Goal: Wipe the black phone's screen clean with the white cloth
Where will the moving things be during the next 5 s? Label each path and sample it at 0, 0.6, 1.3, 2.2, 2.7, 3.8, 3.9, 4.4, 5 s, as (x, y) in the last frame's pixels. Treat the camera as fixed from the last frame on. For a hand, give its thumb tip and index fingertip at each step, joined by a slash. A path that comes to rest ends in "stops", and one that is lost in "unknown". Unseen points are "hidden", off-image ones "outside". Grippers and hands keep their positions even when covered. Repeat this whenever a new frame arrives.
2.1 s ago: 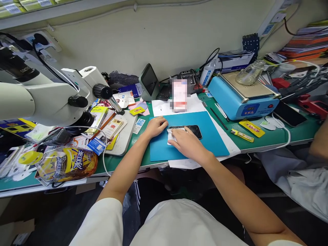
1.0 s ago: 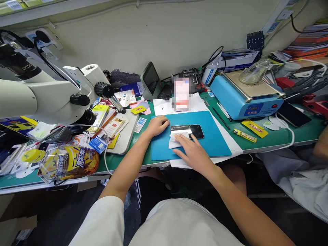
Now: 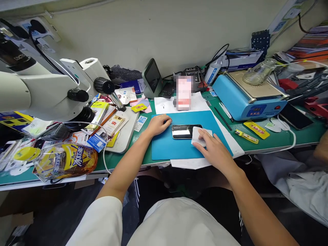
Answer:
white cloth: (200, 136) (195, 129) (215, 134) (223, 127) stops
clear glass screen protector: (184, 131) (184, 131) (184, 131) (198, 132) (199, 131) (199, 131) (199, 131) (198, 131) (184, 128)
left hand: (170, 120)/(172, 123) (171, 120)/(170, 124) (170, 121)/(171, 124) (169, 130)/(175, 119) (176, 139)/(180, 116) (175, 137)/(182, 118) (175, 138)/(183, 118) (175, 137)/(184, 116) (178, 136)/(182, 120)
right hand: (195, 142)/(196, 130) (188, 137)/(190, 125) (223, 139)/(215, 134) (175, 129)/(172, 127) (176, 126)/(172, 127) (172, 126)/(172, 125) (172, 126)/(172, 125) (172, 126)/(172, 124) (198, 123)/(194, 122)

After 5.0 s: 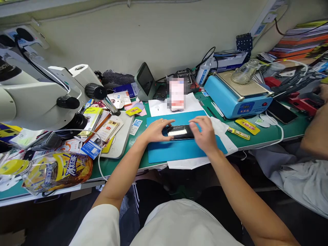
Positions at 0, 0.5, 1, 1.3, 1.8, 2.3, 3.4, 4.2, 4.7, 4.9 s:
white cloth: (220, 126) (220, 126) (220, 126) (220, 126) (220, 126) (220, 126) (208, 127) (186, 134) (200, 131) (201, 134)
clear glass screen protector: (179, 129) (178, 120) stops
left hand: (173, 137)/(176, 121) (164, 117)/(167, 115) (162, 116)/(165, 117) (160, 116)/(161, 125) (158, 118)/(161, 126) (161, 118)/(162, 125) (179, 139)/(173, 123) (175, 143)/(174, 126) (174, 140)/(172, 128) (174, 140)/(172, 127)
right hand: (191, 123)/(187, 122) (204, 128)/(202, 125) (208, 129)/(204, 131) (205, 131)/(201, 130) (206, 133)/(201, 126) (205, 131)/(200, 134) (212, 130)/(205, 125) (172, 151)/(173, 131) (190, 146)/(191, 125) (193, 153)/(195, 129)

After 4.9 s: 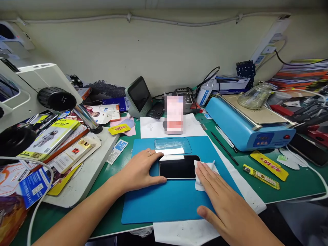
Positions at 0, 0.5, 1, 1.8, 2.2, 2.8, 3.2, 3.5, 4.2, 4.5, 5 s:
white cloth: (205, 174) (203, 169) (194, 168) (195, 177) (191, 170) (191, 172) (186, 164) (168, 166) (190, 177) (203, 174) (194, 165)
left hand: (166, 179)/(164, 156) (167, 179)/(163, 156) (167, 179)/(164, 156) (167, 180)/(164, 158) (167, 179)/(164, 157) (166, 182)/(164, 157) (155, 160)/(162, 147) (147, 150)/(158, 144) (151, 155)/(159, 150) stops
right hand: (194, 207)/(197, 167) (188, 193)/(189, 159) (179, 195)/(181, 160) (181, 198)/(180, 168) (176, 184)/(177, 160) (178, 185)/(179, 159) (171, 188)/(176, 156) (151, 190)/(159, 155) (178, 210)/(178, 169) (192, 199)/(192, 163) (177, 186)/(184, 155)

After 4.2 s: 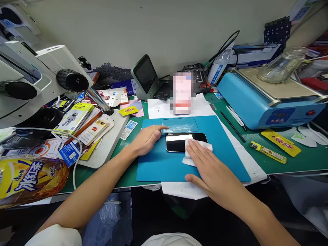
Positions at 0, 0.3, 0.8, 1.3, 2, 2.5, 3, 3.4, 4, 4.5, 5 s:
white cloth: (197, 151) (209, 149) (201, 142) (190, 149) (173, 142) (201, 150) (184, 141) (181, 147) (185, 152) (186, 153) (180, 150)
left hand: (160, 129)/(168, 128) (160, 129)/(169, 128) (161, 130)/(170, 129) (162, 131)/(170, 130) (162, 130)/(170, 129) (161, 131)/(169, 129) (162, 130)/(169, 129) (163, 132)/(171, 130) (166, 130)/(171, 130) stops
right hand: (184, 175)/(185, 144) (198, 168)/(199, 139) (184, 158)/(192, 133) (178, 172)/(180, 143) (154, 166)/(161, 136) (190, 171)/(192, 141) (164, 161)/(172, 133) (159, 167)/(170, 140) (169, 173)/(172, 146) (175, 173)/(173, 148) (168, 172)/(170, 144)

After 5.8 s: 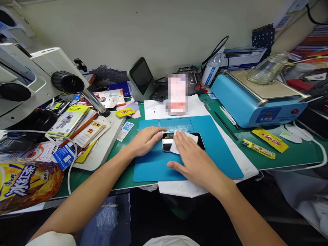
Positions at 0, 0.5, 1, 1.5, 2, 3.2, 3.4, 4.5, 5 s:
white cloth: (183, 141) (201, 150) (202, 144) (203, 153) (191, 150) (218, 144) (215, 148) (213, 144) (212, 144)
right hand: (168, 161)/(173, 135) (187, 168)/(193, 141) (187, 157)/(193, 135) (192, 166)/(196, 142) (176, 168)/(179, 142) (218, 138)/(214, 132) (212, 136)/(210, 131) (214, 148)/(210, 138) (218, 145)/(218, 144)

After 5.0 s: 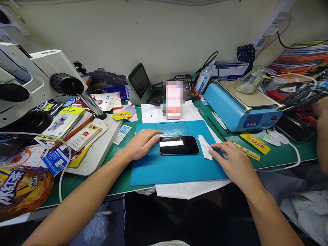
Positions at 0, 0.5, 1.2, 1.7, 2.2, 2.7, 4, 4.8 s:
white cloth: (206, 147) (206, 160) (207, 156) (205, 132) hidden hidden (211, 133) (211, 133)
clear glass screen protector: (172, 129) (172, 129) (172, 129) (172, 129) (172, 129) (174, 129) (179, 143) (178, 144)
left hand: (159, 134)/(163, 134) (158, 134)/(163, 133) (157, 132)/(162, 131) (152, 137)/(154, 122) (158, 137)/(156, 122) (157, 138)/(157, 120) (167, 154)/(169, 135) (167, 153)/(167, 136)
right hand: (211, 148)/(211, 147) (211, 171)/(212, 176) (217, 148)/(214, 154) (194, 127)/(193, 122) (195, 115)/(189, 117) (188, 122)/(188, 118) (192, 150)/(189, 134) (193, 149)/(188, 140)

